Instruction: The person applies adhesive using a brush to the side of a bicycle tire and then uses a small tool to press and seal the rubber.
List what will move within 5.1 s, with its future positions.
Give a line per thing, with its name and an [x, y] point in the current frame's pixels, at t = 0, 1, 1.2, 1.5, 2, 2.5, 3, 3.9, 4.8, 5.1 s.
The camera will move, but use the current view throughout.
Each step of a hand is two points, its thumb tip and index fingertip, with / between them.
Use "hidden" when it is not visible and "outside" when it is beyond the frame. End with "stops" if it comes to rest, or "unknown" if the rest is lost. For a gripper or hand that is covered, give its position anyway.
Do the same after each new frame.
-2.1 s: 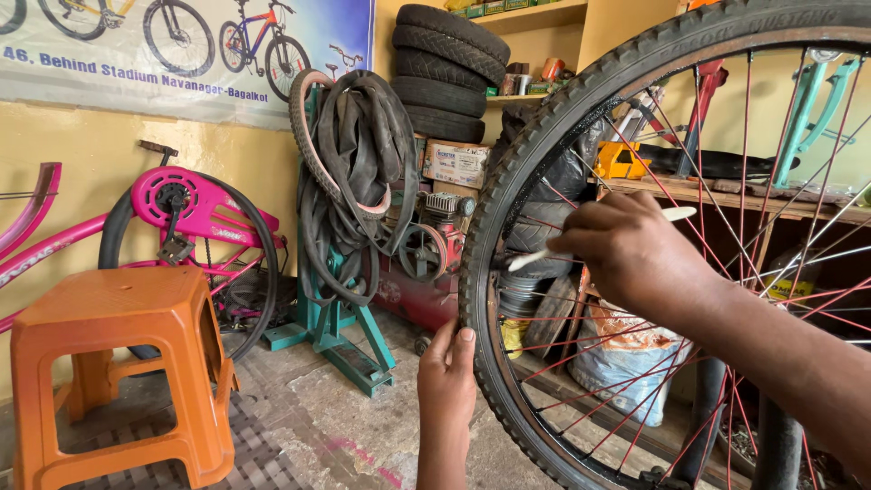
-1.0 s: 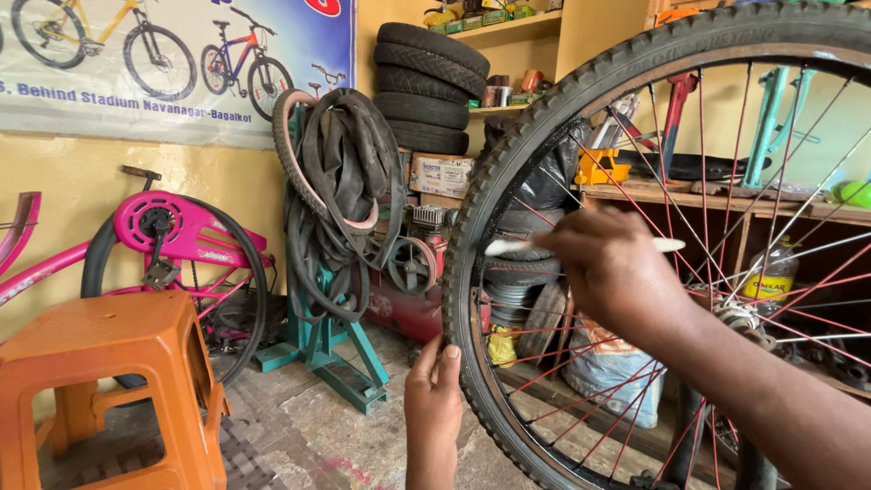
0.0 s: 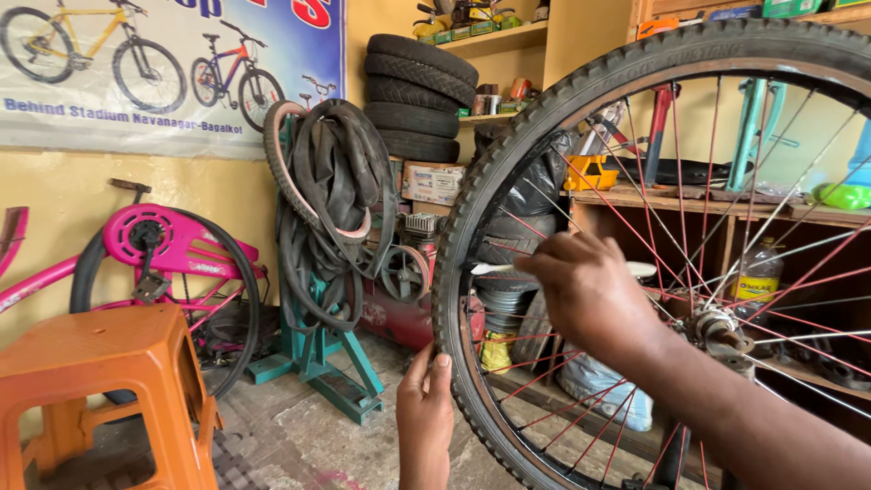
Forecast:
white toothbrush: [562, 269] [553, 291] [555, 284] [558, 281] [552, 290] [510, 323] [478, 335] [473, 337] [477, 341] [476, 329]
right hand: [550, 267]/[523, 259] [549, 296]/[515, 279] [549, 295]/[514, 276] [552, 292]/[518, 269] [541, 293]/[512, 278] [513, 348]/[510, 302] [471, 363]/[481, 319] [468, 364]/[476, 334] [471, 369]/[479, 334] [468, 357]/[477, 322]

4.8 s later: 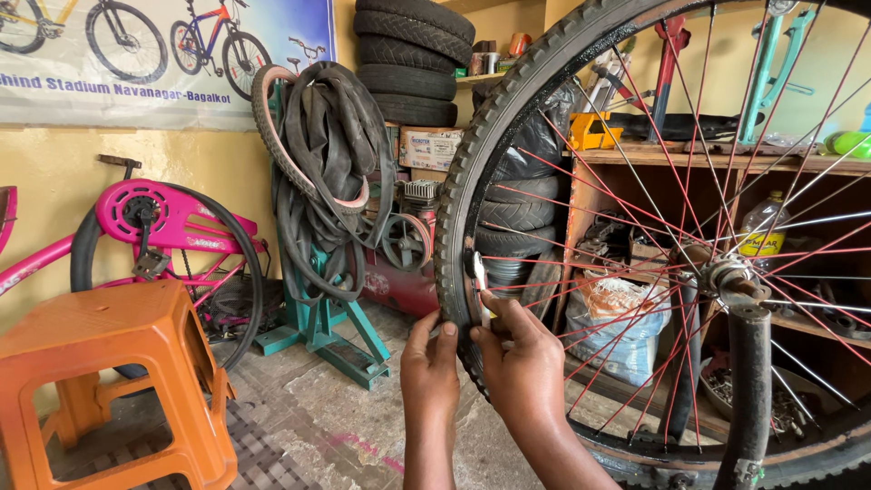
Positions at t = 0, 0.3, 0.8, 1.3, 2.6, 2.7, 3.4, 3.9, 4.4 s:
white toothbrush: [483, 302] [481, 290] [480, 296] [484, 306] [477, 291] [476, 299] [478, 298] [475, 312] [487, 325]
left hand: [448, 326]/[450, 312] [448, 324]/[450, 309] [447, 325]/[451, 311] [446, 325]/[449, 310] [443, 339]/[460, 345] [444, 339]/[463, 343] [448, 340]/[468, 370] stops

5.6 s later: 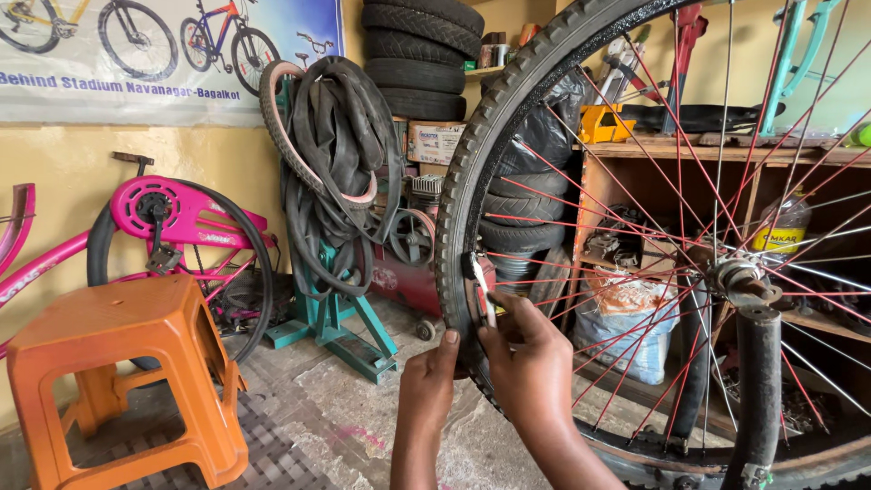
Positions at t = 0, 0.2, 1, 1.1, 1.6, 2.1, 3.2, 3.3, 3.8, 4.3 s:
white toothbrush: [489, 305] [481, 309] [487, 281] [484, 300] [489, 299] [573, 246] outside outside outside [397, 462]
bicycle wheel with red spokes: [731, 275] [728, 270] [730, 271] [725, 273] [716, 281] [546, 372] stops
left hand: [453, 332]/[473, 357] [448, 332]/[471, 353] [453, 333]/[471, 364] [452, 333]/[469, 366] [443, 332]/[441, 382] [411, 321]/[437, 331] outside outside outside outside
right hand: [486, 331]/[496, 295] [478, 335]/[490, 303] [482, 312]/[495, 285] [481, 319]/[493, 295] [496, 319]/[502, 294] [577, 282]/[585, 244] outside outside outside [411, 482]/[396, 450]

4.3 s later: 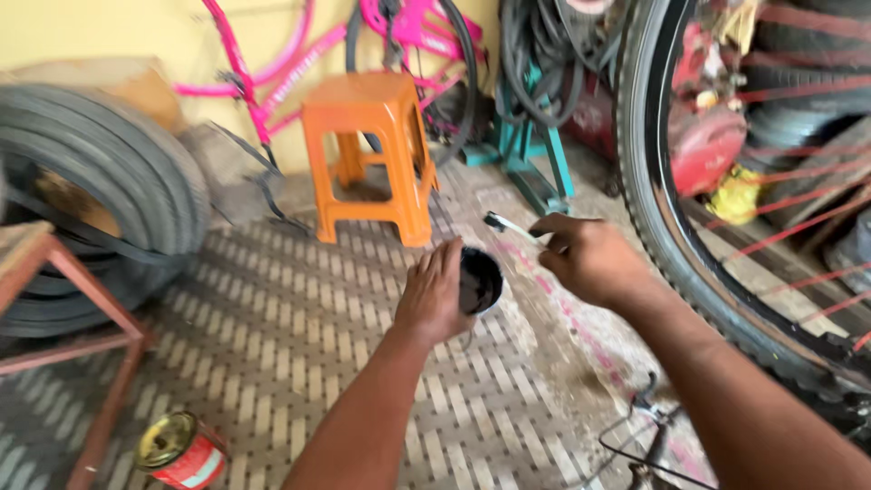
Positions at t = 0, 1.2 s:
white toothbrush: [533, 240] [573, 230]
small open tin of black liquid: [474, 282] [543, 207]
left hand: [469, 317]/[454, 240] [503, 259]/[525, 142]
right hand: [541, 259]/[536, 231] [600, 246]/[586, 224]

